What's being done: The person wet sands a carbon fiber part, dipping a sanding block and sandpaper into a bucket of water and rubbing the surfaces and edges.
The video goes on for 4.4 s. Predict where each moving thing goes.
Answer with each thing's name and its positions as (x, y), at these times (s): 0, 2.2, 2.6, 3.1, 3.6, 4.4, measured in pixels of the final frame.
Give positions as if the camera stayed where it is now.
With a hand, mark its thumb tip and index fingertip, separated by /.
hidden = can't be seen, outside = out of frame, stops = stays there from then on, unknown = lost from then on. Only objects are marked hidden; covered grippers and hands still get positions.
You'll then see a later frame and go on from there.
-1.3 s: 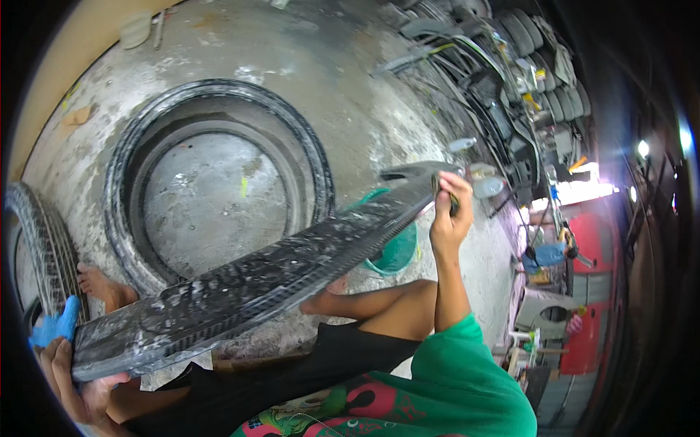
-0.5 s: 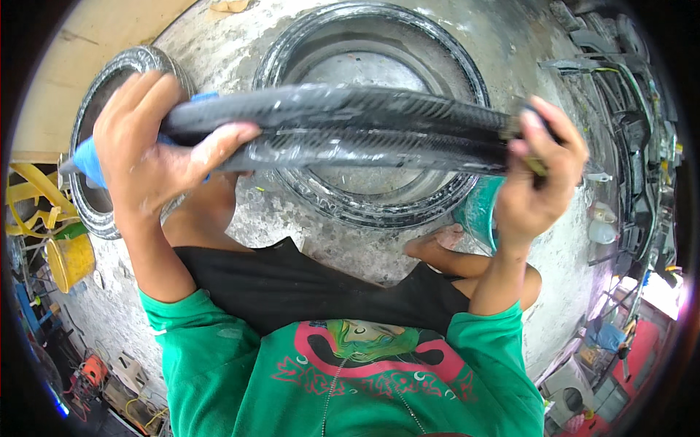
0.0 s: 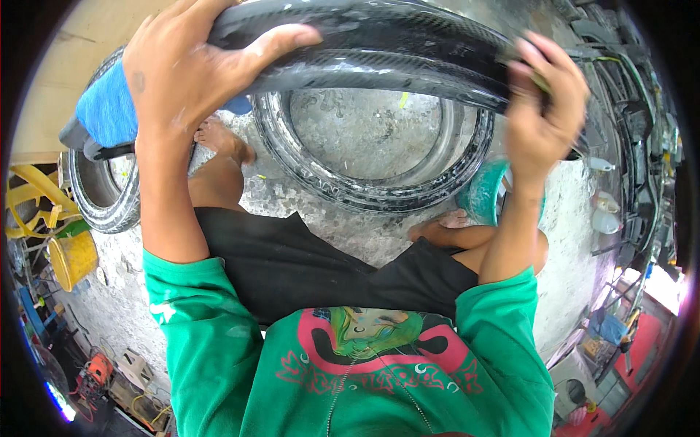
long black carbon fiber spoiler with blue cloth-wrapped end: (366, 46) (292, 83) (357, 66) (329, 69) (296, 81) (336, 79)
yellow sanding block wrapped in sandpaper: (527, 72) (578, 184) (452, 41) (458, 68) (381, 39) (500, 96)
left hand: (306, 41)/(233, 14) (177, 101)/(123, 102) (211, 60)/(153, 69) (202, 75)/(144, 82) (204, 70)/(150, 80) (219, 78)/(161, 84)
right hand: (514, 70)/(522, 49) (597, 192)/(594, 182) (458, 43)/(449, 20) (472, 65)/(457, 40) (382, 66)/(360, 55) (475, 71)/(436, 54)

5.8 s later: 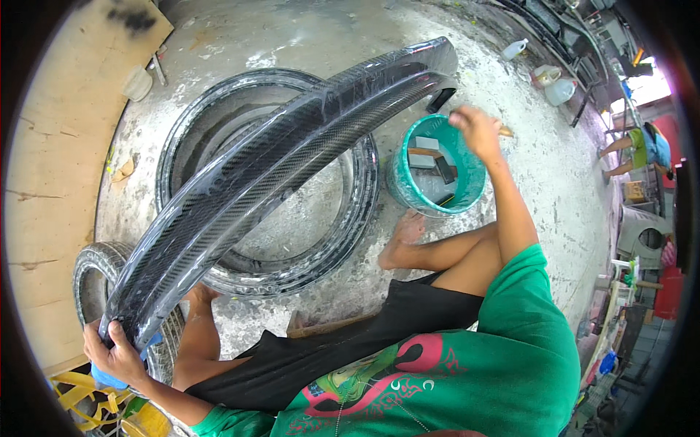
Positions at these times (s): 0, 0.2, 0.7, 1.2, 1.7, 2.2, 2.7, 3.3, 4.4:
long black carbon fiber spoiler with blue cloth-wrapped end: (252, 175) (264, 168) (265, 189) (264, 174) (269, 174) (258, 185) (258, 184) (260, 208) (273, 194)
yellow sanding block wrapped in sandpaper: (494, 129) (467, 44) (415, 61) (416, 63) (449, 54) (363, 71) (422, 45) hidden (428, 39)
left hand: (111, 316)/(100, 321) (109, 320)/(99, 322) (113, 332)/(99, 326) (104, 334)/(88, 330) (100, 327)/(85, 323) (105, 337)/(89, 331) (113, 330)/(99, 326) (122, 334)/(107, 334) (126, 329)/(110, 330)
right hand: (453, 121)/(455, 116) (445, 48)/(447, 41) (420, 71)/(408, 43) (428, 71)/(421, 41) (433, 56)/(440, 40) (396, 72)/(380, 42) (419, 57)/(401, 33) (408, 71)/(380, 42) (431, 49)/(420, 26)

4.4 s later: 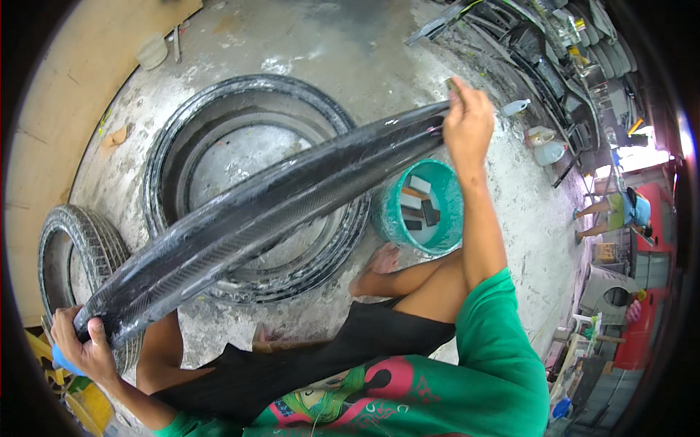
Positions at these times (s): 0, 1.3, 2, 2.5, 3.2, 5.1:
long black carbon fiber spoiler with blue cloth-wrapped end: (268, 205) (227, 178) (152, 234) (126, 271) (123, 278) (138, 273)
yellow sanding block wrapped in sandpaper: (452, 92) (414, 203) (414, 106) (240, 167) (140, 253) (184, 244)
left hand: (94, 315)/(75, 311) (76, 281)/(62, 284) (86, 267)/(69, 270) (101, 272)/(77, 273) (95, 286)/(73, 284) (105, 282)/(80, 277)
right hand: (451, 102)/(448, 79) (421, 214)/(425, 211) (408, 106)/(389, 80) (245, 168)/(196, 166) (165, 215)/(122, 234) (178, 222)/(134, 224)

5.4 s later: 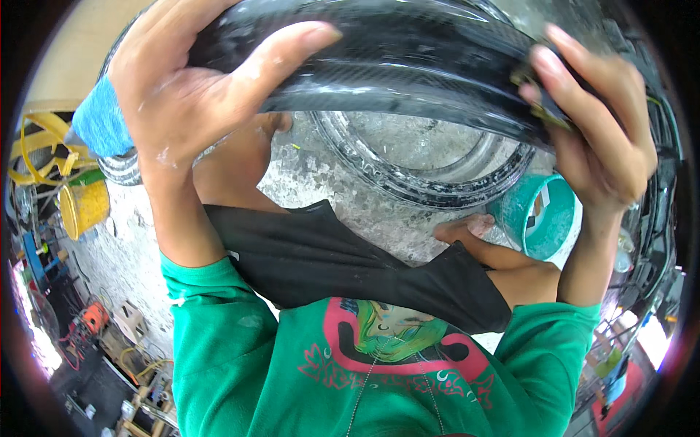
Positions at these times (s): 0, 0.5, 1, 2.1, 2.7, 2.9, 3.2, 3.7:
long black carbon fiber spoiler with blue cloth-wrapped end: (394, 60) (393, 56) (366, 56) (386, 42) (371, 44) (364, 51) (370, 57) (364, 60)
yellow sanding block wrapped in sandpaper: (541, 96) (545, 89) (450, 55) (558, 86) (507, 59) (494, 45) (467, 33) (585, 83)
left hand: (297, 40)/(252, 9) (319, 31)/outside (298, 43)/(246, 12) (333, 10)/outside (320, 25)/outside (295, 29)/(239, 4) (307, 34)/(250, 8) (309, 44)/(239, 19)
right hand: (524, 86)/(525, 49) (536, 87)/(537, 48) (475, 37)/(458, 13) (557, 77)/(555, 47) (516, 58)/(506, 21) (525, 49)/(506, 6) (476, 34)/(477, 7) (581, 95)/(572, 59)

